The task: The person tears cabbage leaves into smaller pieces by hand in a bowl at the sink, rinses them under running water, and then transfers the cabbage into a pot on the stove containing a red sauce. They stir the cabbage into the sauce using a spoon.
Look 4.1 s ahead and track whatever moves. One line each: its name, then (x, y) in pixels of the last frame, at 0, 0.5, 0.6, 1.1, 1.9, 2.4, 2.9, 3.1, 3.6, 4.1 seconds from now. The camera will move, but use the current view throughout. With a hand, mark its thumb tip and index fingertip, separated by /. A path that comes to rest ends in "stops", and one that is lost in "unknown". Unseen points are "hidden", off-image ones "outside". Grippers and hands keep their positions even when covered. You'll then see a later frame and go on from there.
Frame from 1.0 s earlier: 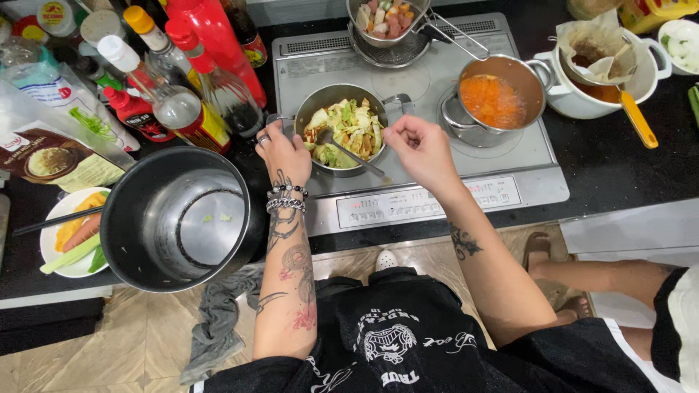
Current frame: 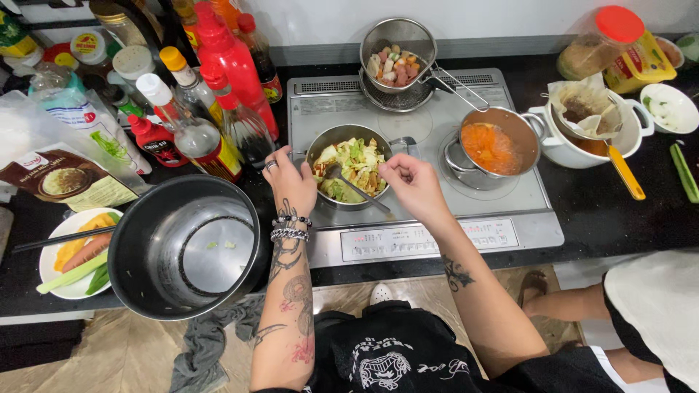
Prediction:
metal spoon: (358, 190) (358, 190) (358, 190) (358, 190) (358, 190) (358, 190) (358, 190) (358, 190) (343, 184) (361, 144)
left hand: (305, 164)/(289, 146) (478, 268)/(462, 184) (520, 240)/(502, 153) (513, 167)/(492, 115) (538, 120)/(514, 106) (441, 175)/(424, 175) (319, 150)/(309, 142) (301, 147)/(297, 137) (278, 158)/(276, 148) (282, 160)/(282, 157)
right hand: (380, 167)/(381, 176) (576, 282)/(564, 247) (569, 292)/(559, 258) (546, 218)/(540, 195) (583, 178)/(580, 163) (533, 210)/(534, 204) (522, 201)/(524, 202) (411, 167)/(408, 162) (370, 220)/(360, 203) (391, 148)/(383, 150)

